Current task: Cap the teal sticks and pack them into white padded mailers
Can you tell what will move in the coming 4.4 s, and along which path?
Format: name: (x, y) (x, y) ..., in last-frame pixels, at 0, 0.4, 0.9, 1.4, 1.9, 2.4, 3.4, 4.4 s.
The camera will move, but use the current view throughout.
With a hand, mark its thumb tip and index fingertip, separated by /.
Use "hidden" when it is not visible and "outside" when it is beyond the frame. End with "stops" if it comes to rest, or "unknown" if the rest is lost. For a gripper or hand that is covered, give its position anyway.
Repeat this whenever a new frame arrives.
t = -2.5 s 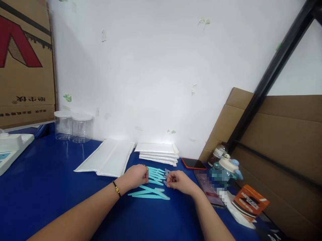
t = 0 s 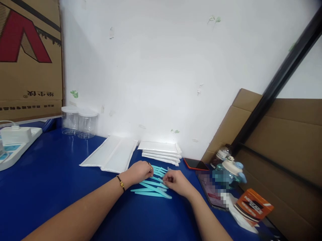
left hand: (152, 174)/(151, 178) (152, 175)/(153, 173) (153, 175)/(151, 175) (152, 172)/(148, 175) (152, 175)/(152, 175) (148, 170)/(149, 171) (146, 171)/(149, 173) (149, 169)/(150, 165)
right hand: (166, 183)/(164, 184) (172, 176)/(172, 177) (173, 180)/(174, 180) (174, 180)/(171, 180) (172, 174)/(168, 173) (172, 174)/(170, 174) (171, 177)/(171, 177) (182, 171)/(178, 169)

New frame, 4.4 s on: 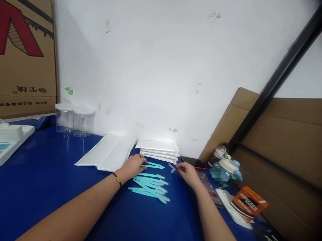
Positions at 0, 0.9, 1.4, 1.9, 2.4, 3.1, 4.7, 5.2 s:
bunch of teal sticks: (150, 187) (150, 187) (150, 187) (150, 187) (150, 187) (150, 187) (163, 192) (169, 174)
left hand: (146, 168)/(147, 164) (145, 168)/(145, 169) (148, 165)/(150, 162) (145, 166)/(145, 166) (145, 166)/(145, 167) (146, 166)/(146, 167) (167, 175)/(169, 173) (171, 177)/(170, 171)
right hand: (180, 170)/(176, 168) (167, 172)/(165, 173) (174, 166)/(171, 164) (171, 168)/(171, 169) (171, 172)/(170, 172) (164, 172)/(161, 173) (159, 164)/(154, 163) (158, 172)/(159, 159)

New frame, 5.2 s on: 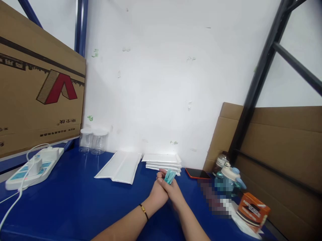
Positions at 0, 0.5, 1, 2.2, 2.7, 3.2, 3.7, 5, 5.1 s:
bunch of teal sticks: (169, 179) (178, 179) (193, 178) (185, 154) hidden hidden hidden hidden hidden
white padded mailer: (160, 158) (160, 158) (166, 160) (166, 175) (164, 171) (167, 179) (155, 200) (128, 165) (129, 166)
left hand: (172, 183)/(172, 178) (148, 172)/(144, 158) (145, 166)/(151, 164) (174, 180)/(172, 164) (171, 173)/(165, 160) (165, 161)/(168, 160) (171, 175)/(174, 180) (133, 171)/(132, 158) (131, 170)/(130, 156)
right hand: (160, 178)/(162, 168) (172, 171)/(172, 172) (191, 166)/(187, 168) (182, 147)/(178, 150) (178, 149)/(177, 142) (176, 158)/(175, 150) (178, 179)/(174, 181) (182, 163)/(183, 161) (180, 166)/(180, 164)

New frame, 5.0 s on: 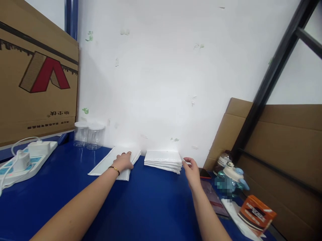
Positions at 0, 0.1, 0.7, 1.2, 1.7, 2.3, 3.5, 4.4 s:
white padded mailer: (162, 168) (162, 168) (143, 183) (168, 159) (159, 153) (125, 155) (127, 158) (170, 154)
bunch of teal sticks: hidden hidden hidden hidden (172, 180) (165, 184) (165, 189) (166, 188)
left hand: (130, 169)/(130, 155) (128, 167)/(128, 152) (142, 168)/(149, 170) (175, 156)/(172, 144) (163, 146)/(155, 129) (117, 146)/(120, 140) (119, 152)/(114, 149) (152, 162)/(150, 157)
right hand: (184, 161)/(184, 159) (181, 165)/(181, 163) (173, 166)/(169, 164) (174, 166)/(170, 168) (171, 166)/(170, 174) (174, 170)/(176, 180) (171, 174)/(174, 184) (186, 164)/(185, 164)

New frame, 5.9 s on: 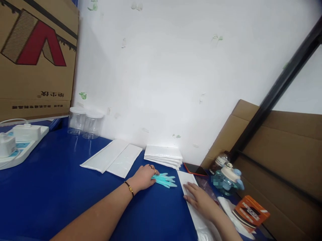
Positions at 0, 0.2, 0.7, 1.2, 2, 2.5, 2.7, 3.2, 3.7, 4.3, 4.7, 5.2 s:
bunch of teal sticks: (163, 179) (162, 179) (163, 173) (158, 184) stops
left hand: (155, 182)/(160, 175) (155, 182)/(158, 174) (157, 173)/(159, 167) (156, 181)/(156, 182) (154, 178)/(154, 177) (149, 180)/(149, 183) (150, 182)/(153, 185) (150, 176)/(151, 179) (149, 182)/(150, 183) (151, 171)/(151, 174) (148, 174)/(148, 172) (150, 168)/(150, 171)
right hand: (186, 195)/(183, 185) (179, 190)/(175, 185) (172, 175)/(170, 176) (170, 186)/(170, 187) (166, 183)/(166, 183) (171, 184)/(171, 187) (172, 179)/(171, 179) (172, 185)/(171, 186) (172, 179)/(170, 179) (172, 182)/(169, 183) (170, 176)/(167, 172) (169, 174)/(168, 176)

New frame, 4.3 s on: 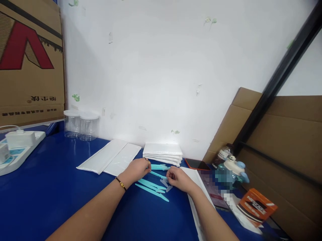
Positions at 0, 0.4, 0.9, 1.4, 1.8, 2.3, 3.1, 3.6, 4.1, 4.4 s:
right hand: (171, 179)/(168, 180) (169, 173)/(166, 169) (168, 171)/(167, 173) (169, 176)/(168, 176) (167, 178)/(167, 179) (166, 178)/(169, 182) (169, 177)/(170, 177) (167, 172)/(166, 171) (167, 171)/(167, 174) (169, 170)/(169, 174)

